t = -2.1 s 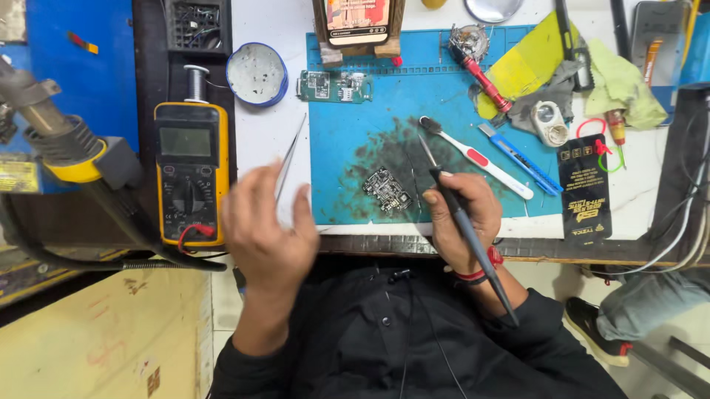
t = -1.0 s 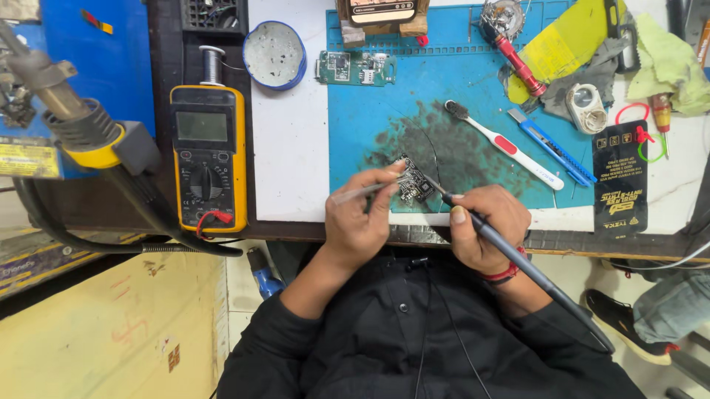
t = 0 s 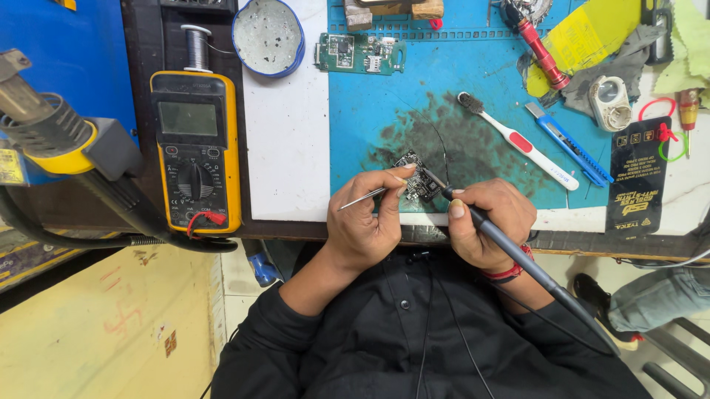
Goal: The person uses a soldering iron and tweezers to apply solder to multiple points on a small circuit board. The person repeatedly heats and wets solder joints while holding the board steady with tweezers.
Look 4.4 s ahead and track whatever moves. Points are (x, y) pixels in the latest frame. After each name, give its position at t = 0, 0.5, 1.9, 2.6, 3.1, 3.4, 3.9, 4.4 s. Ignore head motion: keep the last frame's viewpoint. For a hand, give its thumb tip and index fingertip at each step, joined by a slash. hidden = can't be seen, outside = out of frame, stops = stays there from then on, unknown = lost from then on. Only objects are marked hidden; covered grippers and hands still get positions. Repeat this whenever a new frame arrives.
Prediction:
metal tweezers: (374, 193) (374, 192) (374, 192) (374, 190) (374, 190) (373, 190) (357, 163) (366, 196)
grey soldering iron: (497, 236) (498, 235) (497, 236) (502, 240) (489, 231) (464, 216) (455, 227) (507, 226)
small black circuit board: (417, 177) (417, 177) (417, 176) (416, 177) (416, 176) (415, 172) (410, 164) (411, 166)
left hand: (401, 182)/(397, 179) (401, 181)/(397, 178) (401, 182)/(397, 179) (400, 181)/(396, 177) (400, 179)/(394, 176) (400, 179)/(391, 171) (379, 162)/(375, 148) (390, 179)/(391, 164)
right hand: (455, 196)/(463, 194) (455, 196)/(462, 194) (454, 197)/(463, 199) (458, 199)/(466, 202) (456, 195)/(459, 178) (442, 184)/(446, 170) (434, 196)/(433, 182) (457, 190)/(465, 179)

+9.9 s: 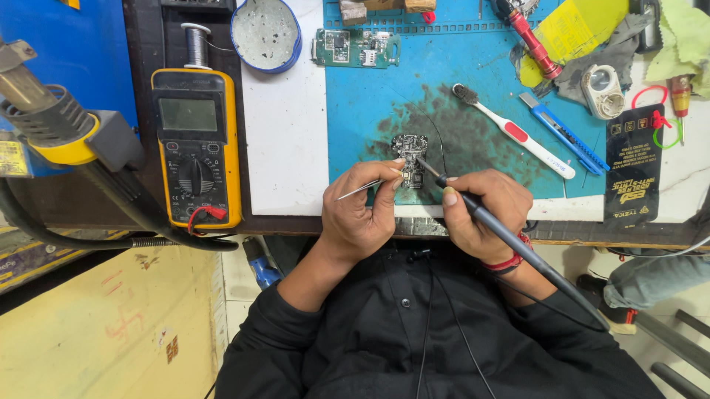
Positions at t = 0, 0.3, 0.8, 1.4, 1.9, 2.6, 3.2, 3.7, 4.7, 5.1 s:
metal tweezers: (371, 184) (371, 185) (371, 184) (358, 183) (341, 179) (351, 176) (357, 183) (368, 187) stops
grey soldering iron: (493, 224) (491, 225) (492, 225) (460, 196) (436, 190) (464, 197) (492, 226) (498, 222) stops
left hand: (399, 176)/(392, 172) (398, 176)/(392, 172) (398, 175)/(392, 171) (389, 174)/(382, 167) (368, 171)/(356, 161) (376, 172)/(366, 160) (383, 173)/(375, 168) (395, 175)/(386, 173) stops
right hand: (449, 187)/(456, 183) (448, 187)/(455, 184) (447, 186)/(454, 183) (416, 182)/(444, 147) (411, 180)/(422, 137) (431, 171)/(457, 142) (444, 184)/(451, 182) (448, 180)/(455, 182) stops

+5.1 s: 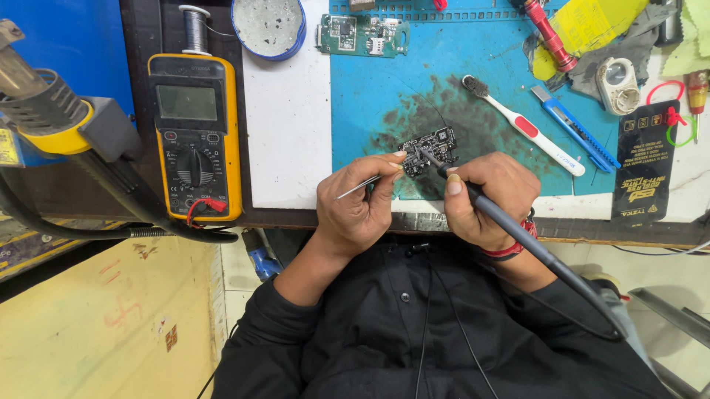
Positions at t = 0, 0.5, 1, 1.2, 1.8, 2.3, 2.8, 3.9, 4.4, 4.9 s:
metal tweezers: (371, 181) (372, 179) (286, 158) (239, 51) (242, 42) (232, 44) (342, 133) (373, 152) stops
grey soldering iron: (500, 217) (502, 217) (499, 197) (495, 196) (487, 198) (487, 199) (506, 189) (517, 191) (516, 193) (518, 197)
left hand: (400, 169)/(393, 166) (400, 169)/(391, 165) (315, 118)/(302, 98) (263, 41)/(252, 21) (260, 29)/(252, 15) (251, 32)/(245, 20) (367, 127)/(364, 119) (398, 147)/(395, 141) stops
right hand: (451, 172)/(460, 177) (454, 173)/(462, 177) (461, 163)/(468, 153) (456, 159)/(466, 150) (452, 162)/(463, 149) (452, 159)/(464, 148) (462, 157)/(476, 138) (462, 155)/(465, 161) stops

